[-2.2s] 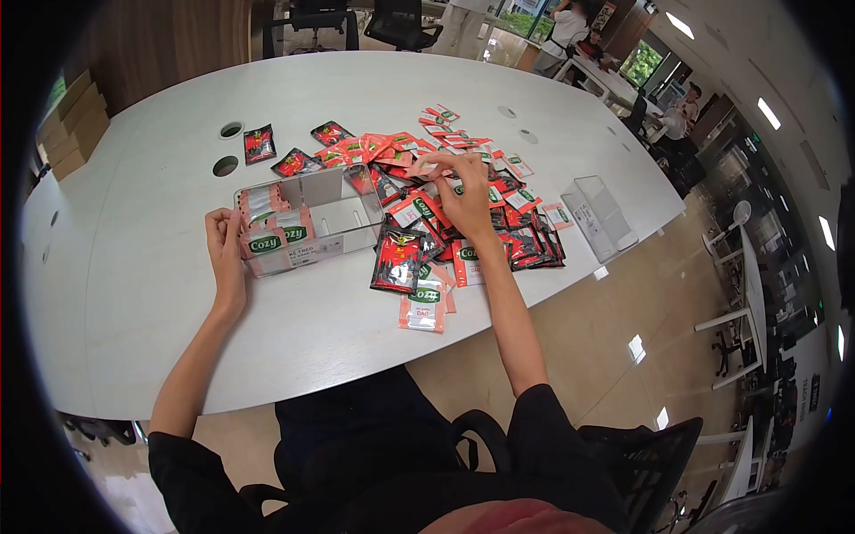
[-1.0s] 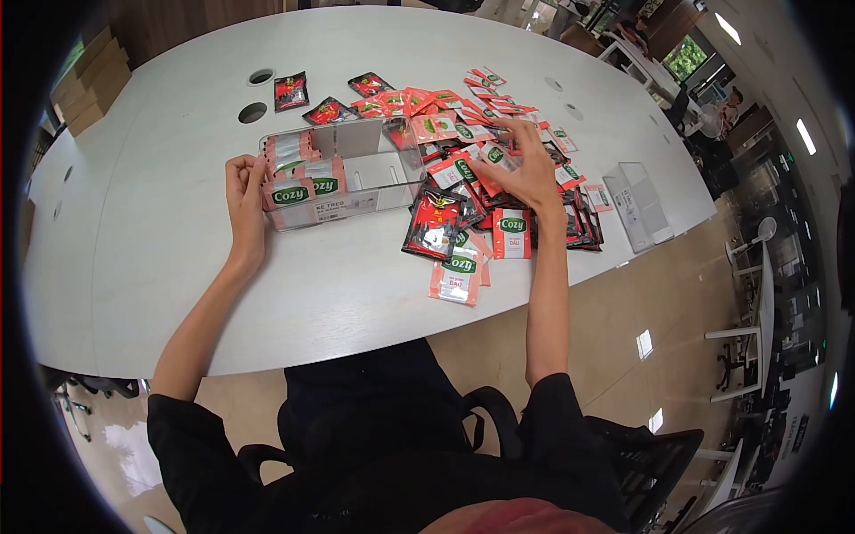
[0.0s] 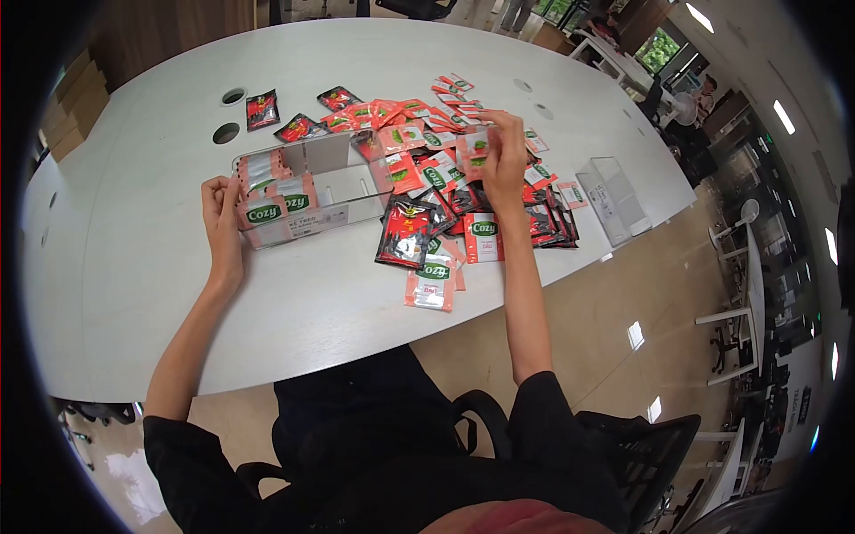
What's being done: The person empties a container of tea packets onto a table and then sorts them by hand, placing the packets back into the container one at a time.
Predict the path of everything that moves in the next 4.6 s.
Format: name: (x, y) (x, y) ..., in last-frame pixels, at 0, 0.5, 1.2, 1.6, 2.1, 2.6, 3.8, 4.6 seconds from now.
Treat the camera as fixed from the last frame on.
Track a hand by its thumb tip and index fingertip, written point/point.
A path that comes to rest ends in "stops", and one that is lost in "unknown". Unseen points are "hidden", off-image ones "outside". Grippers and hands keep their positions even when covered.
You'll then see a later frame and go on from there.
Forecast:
small stack of pink Cozy tea packets: (477, 151) (455, 156) (451, 150) (444, 143) (462, 144) (459, 135) (453, 144) (481, 122)
right hand: (497, 131)/(488, 115) (440, 163)/(462, 117) (437, 157)/(454, 129) (452, 151)/(456, 128) (470, 143)/(478, 130) (467, 142)/(475, 123) (474, 150)/(468, 121) (491, 133)/(499, 116)

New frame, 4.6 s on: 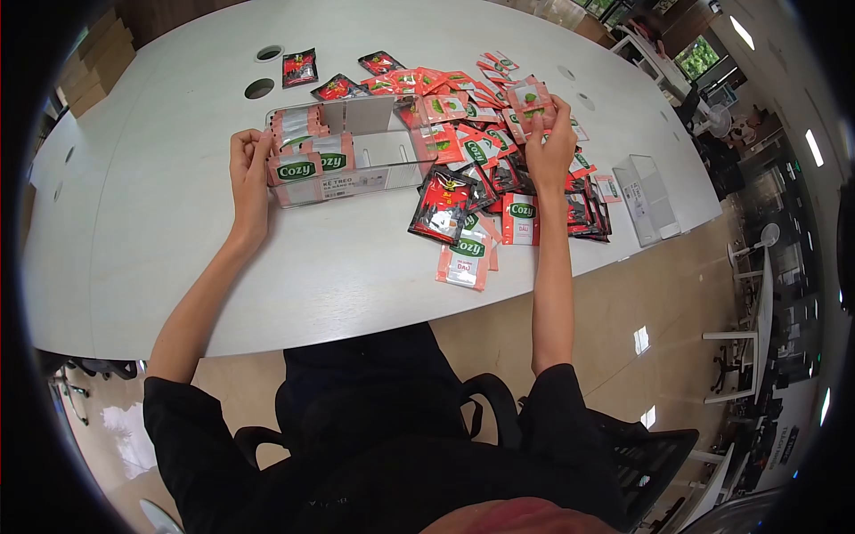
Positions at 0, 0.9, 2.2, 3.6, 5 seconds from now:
small stack of pink Cozy tea packets: (530, 103) (520, 127) (504, 113) stops
right hand: (539, 115)/(549, 99) (528, 132)/(529, 121) (523, 121)/(534, 95) (515, 124)/(514, 109) (518, 123)/(514, 103)

